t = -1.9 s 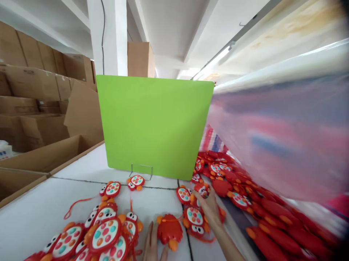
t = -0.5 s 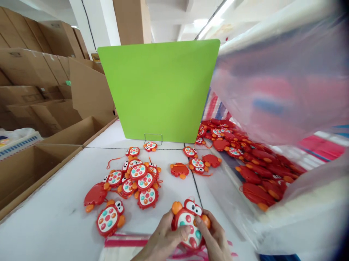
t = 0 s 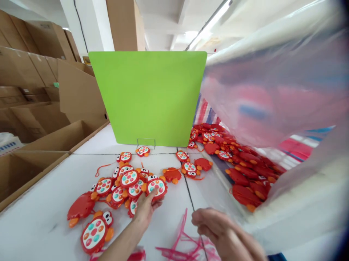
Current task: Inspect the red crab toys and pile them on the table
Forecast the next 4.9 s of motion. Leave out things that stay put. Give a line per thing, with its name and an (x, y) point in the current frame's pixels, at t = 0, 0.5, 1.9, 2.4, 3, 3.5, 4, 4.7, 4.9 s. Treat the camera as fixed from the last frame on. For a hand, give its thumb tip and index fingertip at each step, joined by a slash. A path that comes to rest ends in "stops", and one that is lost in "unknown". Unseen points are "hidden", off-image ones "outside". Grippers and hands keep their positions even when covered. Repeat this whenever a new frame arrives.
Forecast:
red crab toy: (156, 188) (161, 173) stops
red crab toy: (172, 175) (172, 175) (174, 204) (154, 184) (159, 193) stops
red crab toy: (189, 168) (189, 168) (189, 168) (189, 168) (187, 170) (175, 199) (179, 211) (154, 179) (154, 179)
red crab toy: (203, 165) (203, 165) (203, 165) (203, 165) (203, 165) (203, 165) (203, 165) (190, 187) (192, 187)
left hand: (158, 189)/(155, 188) (152, 185)/(152, 184) (178, 207)/(172, 195) (157, 186)/(152, 182) (165, 190)/(166, 191) (175, 193)/(172, 191) (180, 210)/(177, 199) (152, 185)/(156, 185) (164, 195)/(166, 197)

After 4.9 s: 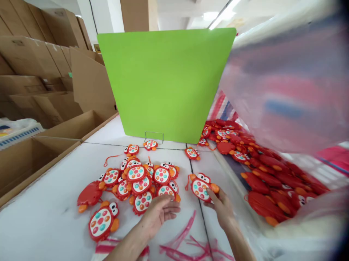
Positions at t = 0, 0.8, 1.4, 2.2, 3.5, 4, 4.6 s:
red crab toy: (201, 188) (180, 209) (175, 211) (157, 155) stops
red crab toy: (192, 153) (192, 153) (192, 153) (190, 151) (190, 215) (182, 219) (181, 219)
left hand: (171, 195)/(174, 197) (182, 221)/(177, 204) (178, 220)/(169, 197) (162, 170)/(162, 171) (187, 207)/(183, 194) (185, 215)/(178, 196) (170, 198)/(178, 198)
right hand: (206, 189)/(204, 186) (196, 205)/(189, 201) (187, 205)/(185, 197) (186, 151)/(189, 148) (201, 212)/(197, 202) (194, 217)/(193, 206) (187, 216)/(192, 205)

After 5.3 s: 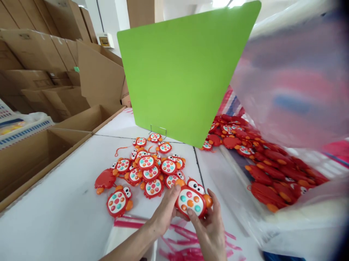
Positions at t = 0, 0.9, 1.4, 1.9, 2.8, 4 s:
red crab toy: (191, 202) (176, 198) (169, 168) (175, 183) (183, 195) (182, 200)
right hand: (191, 205)/(206, 190) (205, 211)/(204, 199) unknown

